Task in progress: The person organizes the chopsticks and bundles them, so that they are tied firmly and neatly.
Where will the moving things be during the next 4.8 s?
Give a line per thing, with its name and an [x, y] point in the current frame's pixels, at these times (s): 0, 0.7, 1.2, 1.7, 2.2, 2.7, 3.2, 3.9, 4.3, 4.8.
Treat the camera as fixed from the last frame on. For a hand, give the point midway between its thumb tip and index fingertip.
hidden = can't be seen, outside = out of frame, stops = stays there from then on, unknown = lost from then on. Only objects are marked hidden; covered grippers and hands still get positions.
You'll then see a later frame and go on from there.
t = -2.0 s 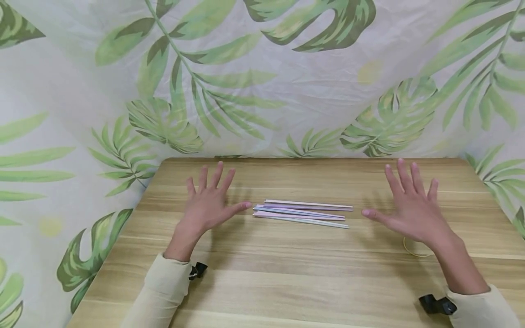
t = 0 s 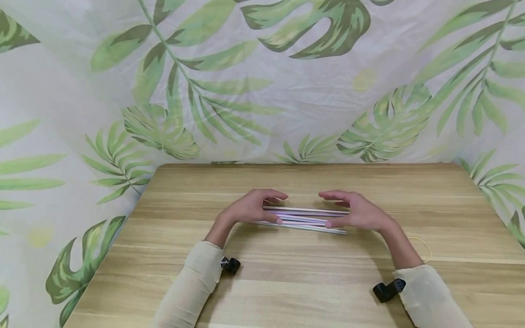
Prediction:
left hand: [275, 208] [273, 216] [273, 220] [273, 224] stops
right hand: [313, 208] [312, 220] [312, 222] [312, 222] [313, 226] [314, 227] [314, 228] stops

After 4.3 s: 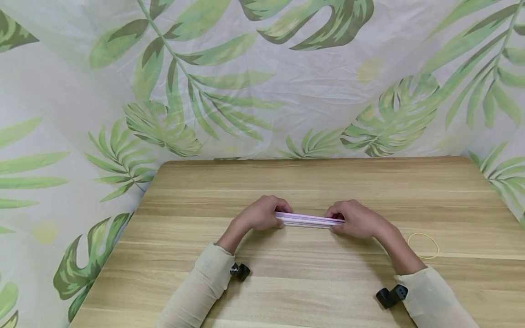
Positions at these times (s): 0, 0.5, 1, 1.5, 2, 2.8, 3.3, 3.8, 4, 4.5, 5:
bunch of pastel chopsticks: [308, 220] [308, 222] [308, 223] [308, 224] [308, 224] [306, 216] [307, 213] [308, 206] stops
left hand: [277, 220] [276, 222] [276, 222] [277, 222] [277, 222] [275, 219] [277, 215] [277, 205] stops
right hand: [318, 226] [319, 228] [319, 230] [321, 231] [322, 231] [320, 224] [322, 220] [321, 214] stops

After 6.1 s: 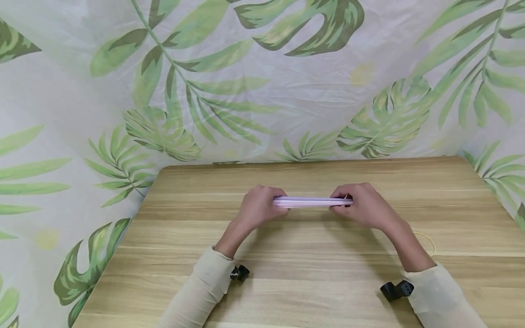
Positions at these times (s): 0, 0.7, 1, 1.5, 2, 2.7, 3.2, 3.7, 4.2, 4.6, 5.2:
right hand: [320, 207] [316, 211] [318, 210] [319, 205] [318, 208] [314, 210] [314, 212] [316, 196] [310, 191] [315, 186] [313, 193]

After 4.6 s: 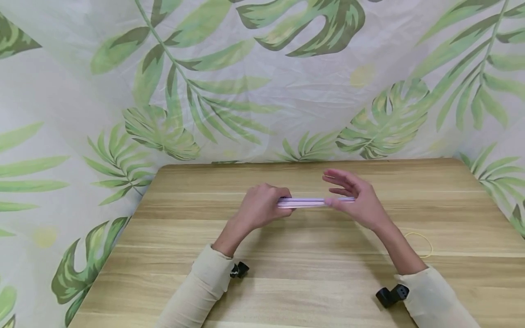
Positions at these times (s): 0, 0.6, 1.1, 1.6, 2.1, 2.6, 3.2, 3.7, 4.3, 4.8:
right hand: [314, 187] [313, 192] [314, 188] [357, 180] [397, 204] [403, 220] [403, 230] [400, 231] [398, 230] [399, 224]

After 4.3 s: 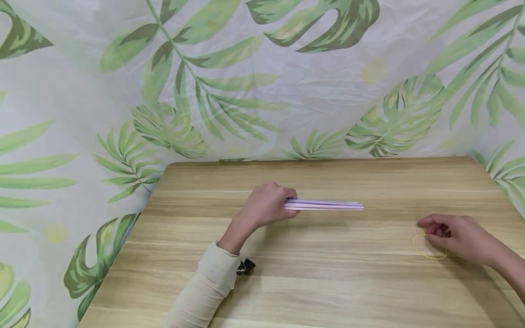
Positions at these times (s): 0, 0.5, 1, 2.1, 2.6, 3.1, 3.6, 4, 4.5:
bunch of pastel chopsticks: [316, 205] [316, 206] [316, 206] [316, 207] [314, 203] [307, 191] [304, 187] [307, 191] [307, 192]
yellow rubber band: [429, 246] [429, 243] [419, 239] [359, 198] [358, 197] [344, 189] [344, 195] [342, 202] [336, 206]
left hand: [283, 208] [284, 208] [284, 208] [285, 210] [284, 207] [279, 199] [277, 196] [279, 199] [279, 202]
right hand: [410, 230] [410, 224] [399, 221] [349, 190] [343, 189] [339, 194] [335, 198] [330, 210] [320, 218]

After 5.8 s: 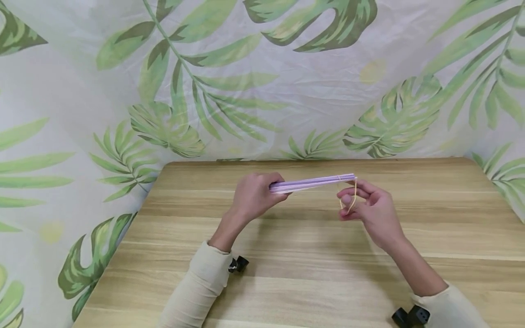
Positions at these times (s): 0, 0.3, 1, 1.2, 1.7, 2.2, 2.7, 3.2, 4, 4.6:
bunch of pastel chopsticks: [304, 184] [309, 192] [314, 193] [311, 190] [307, 189] [304, 190] [303, 180] [306, 185] [313, 195] [313, 197]
yellow rubber band: [349, 198] [352, 199] [343, 202] [340, 199] [334, 199] [330, 203] [339, 192] [345, 194] [350, 200] [349, 197]
right hand: [328, 190] [332, 188] [329, 199] [327, 204] [319, 209] [313, 214] [325, 191] [329, 188] [333, 193] [332, 194]

